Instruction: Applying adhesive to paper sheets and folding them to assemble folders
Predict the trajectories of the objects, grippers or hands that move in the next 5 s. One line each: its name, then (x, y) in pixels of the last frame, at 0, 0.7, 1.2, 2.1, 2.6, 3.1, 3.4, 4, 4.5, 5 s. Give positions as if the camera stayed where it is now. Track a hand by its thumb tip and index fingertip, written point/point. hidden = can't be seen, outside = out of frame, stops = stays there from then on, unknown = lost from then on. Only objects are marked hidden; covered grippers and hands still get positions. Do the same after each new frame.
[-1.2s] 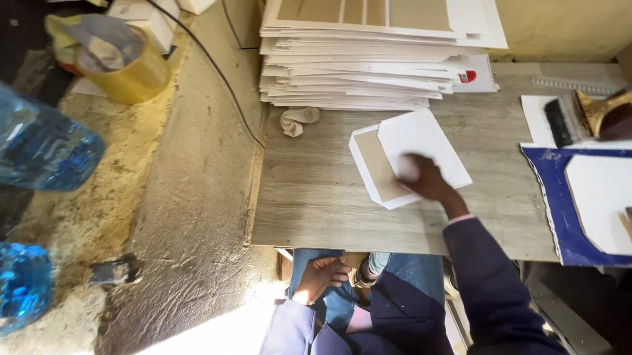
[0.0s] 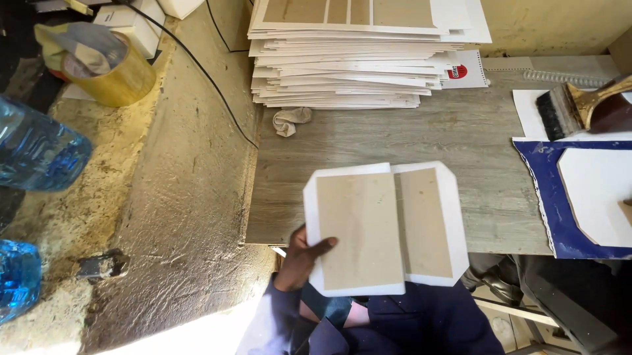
white paper folder cover with cardboard panels: (383, 228) (368, 220) (354, 203) (353, 205) (353, 208) (353, 204) stops
crumpled beige cloth: (290, 120) (290, 120) (290, 120) (290, 120) (290, 120) (290, 120) (290, 120) (290, 120) (290, 120) (412, 158)
left hand: (335, 238)/(333, 225) (302, 172)/(301, 175) (286, 165)/(284, 161) (341, 173)/(341, 160) (349, 184)/(350, 164) (336, 174)/(332, 160) (320, 177)/(320, 170) (317, 173)/(305, 157) (310, 173)/(304, 164) (304, 174)/(301, 167)
right hand: (453, 192)/(416, 186) (435, 184)/(433, 179) (406, 166)/(407, 160) (350, 181)/(358, 158) (354, 185)/(356, 177) (353, 180)/(369, 168) (360, 183)/(378, 162) (375, 181)/(401, 166) (286, 137)/(282, 124) (412, 171)/(416, 167)

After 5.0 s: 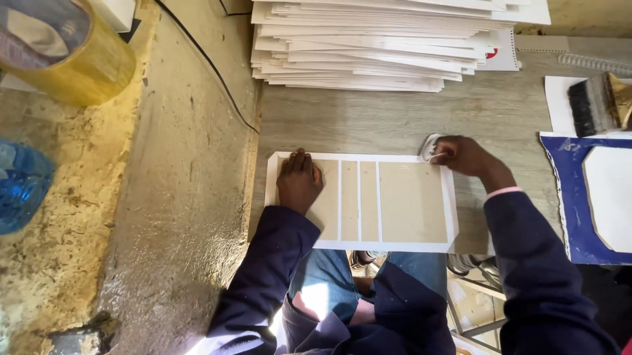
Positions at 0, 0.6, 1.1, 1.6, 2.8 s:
white paper folder cover with cardboard panels: (361, 201) (357, 199) (376, 271) (415, 217) (364, 188)
crumpled beige cloth: (431, 148) (301, 98) (307, 98) stops
left hand: (312, 164)/(309, 156) (350, 241)/(334, 246) (314, 232)/(304, 225) (361, 272)/(357, 254) (319, 180)/(326, 158)
right hand: (429, 162)/(434, 158) (301, 141)/(307, 112) (346, 197)/(341, 152) (441, 149)/(432, 127) (347, 164)/(363, 154)

